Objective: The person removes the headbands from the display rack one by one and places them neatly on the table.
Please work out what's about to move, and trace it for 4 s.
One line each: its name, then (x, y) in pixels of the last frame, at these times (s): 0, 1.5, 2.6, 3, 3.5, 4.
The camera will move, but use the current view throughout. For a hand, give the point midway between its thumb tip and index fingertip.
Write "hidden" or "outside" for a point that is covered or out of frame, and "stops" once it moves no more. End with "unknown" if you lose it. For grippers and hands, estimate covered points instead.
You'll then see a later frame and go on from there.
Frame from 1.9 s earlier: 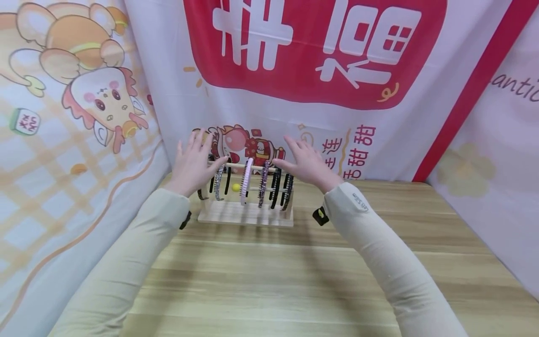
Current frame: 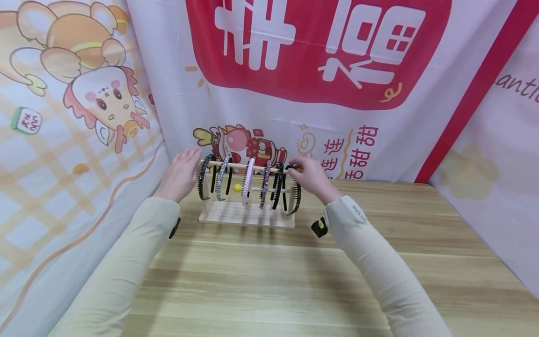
dark toothed headband: (293, 189) (302, 190) (313, 173) (319, 171) (330, 179) (334, 200)
right hand: (284, 167) (293, 160) (323, 152) (333, 156) (345, 179) (348, 194)

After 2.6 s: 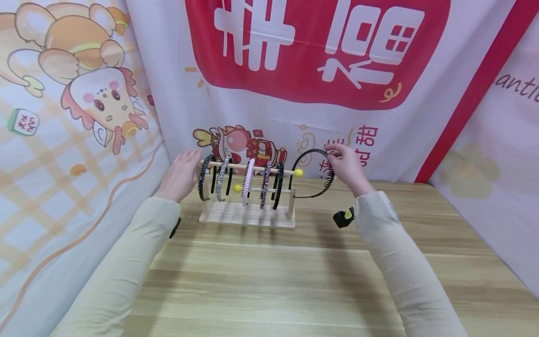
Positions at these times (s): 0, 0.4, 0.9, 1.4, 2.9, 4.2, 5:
dark toothed headband: (312, 173) (318, 171) (330, 179) (333, 200) (322, 205) stops
right hand: (323, 152) (333, 156) (344, 179) (348, 193) (320, 216) (313, 169) (282, 161)

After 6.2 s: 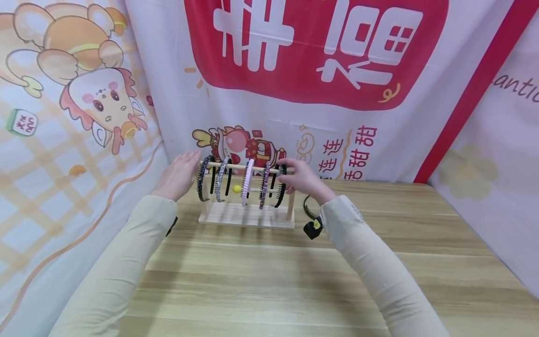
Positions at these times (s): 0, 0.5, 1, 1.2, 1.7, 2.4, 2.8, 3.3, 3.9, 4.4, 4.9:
black toothed headband: (280, 186) (289, 175) (303, 168) (312, 165) (334, 165) (350, 173) (360, 180) (368, 197) (367, 204) (364, 209) (364, 211)
right hand: (273, 170) (285, 158) (303, 150) (313, 148) (340, 149) (361, 161) (370, 172) (375, 189) (375, 205) (365, 221) (362, 223)

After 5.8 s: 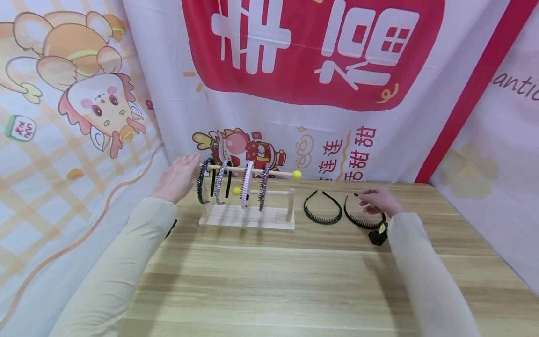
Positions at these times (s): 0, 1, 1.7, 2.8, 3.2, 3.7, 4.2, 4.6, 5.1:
purple beaded headband: (264, 187) (264, 187) (264, 187) (264, 187) (263, 188) (266, 186) (272, 179) (277, 175) (289, 169)
right hand: (355, 196) (324, 155) (289, 146) (257, 170) (254, 173) (259, 171) (265, 164) (273, 158) (286, 151)

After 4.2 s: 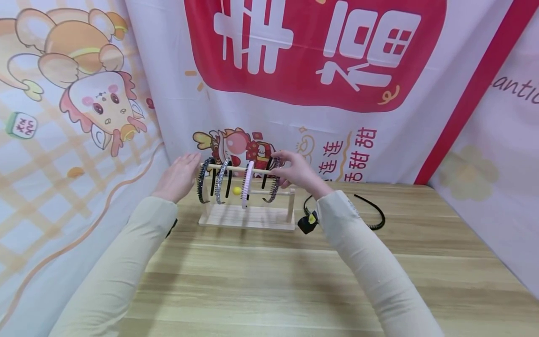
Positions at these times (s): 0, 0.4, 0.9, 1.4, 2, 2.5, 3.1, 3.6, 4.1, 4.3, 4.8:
purple beaded headband: (273, 180) (278, 175) (290, 170) (308, 166) (332, 163) (353, 165) (370, 170) (384, 180) (401, 196) (406, 201) (410, 211)
right hand: (266, 164) (275, 158) (288, 151) (305, 147) (333, 146) (358, 148) (380, 158) (397, 172) (412, 191) (417, 198) (418, 212)

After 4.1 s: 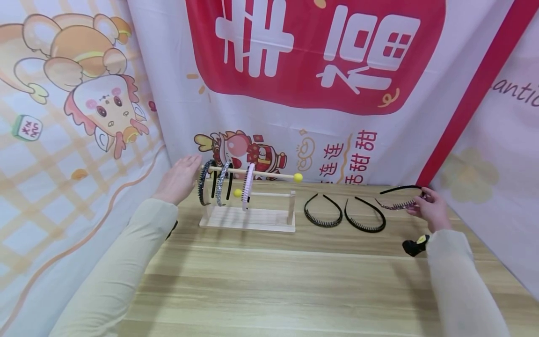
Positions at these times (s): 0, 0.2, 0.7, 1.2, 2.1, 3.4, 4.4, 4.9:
purple beaded headband: (402, 198) (407, 204) (411, 213) (412, 218) (409, 218) (415, 221) stops
right hand: (413, 193) (417, 201) (419, 214) (412, 230) (412, 232) (383, 164) (314, 139) (284, 143)

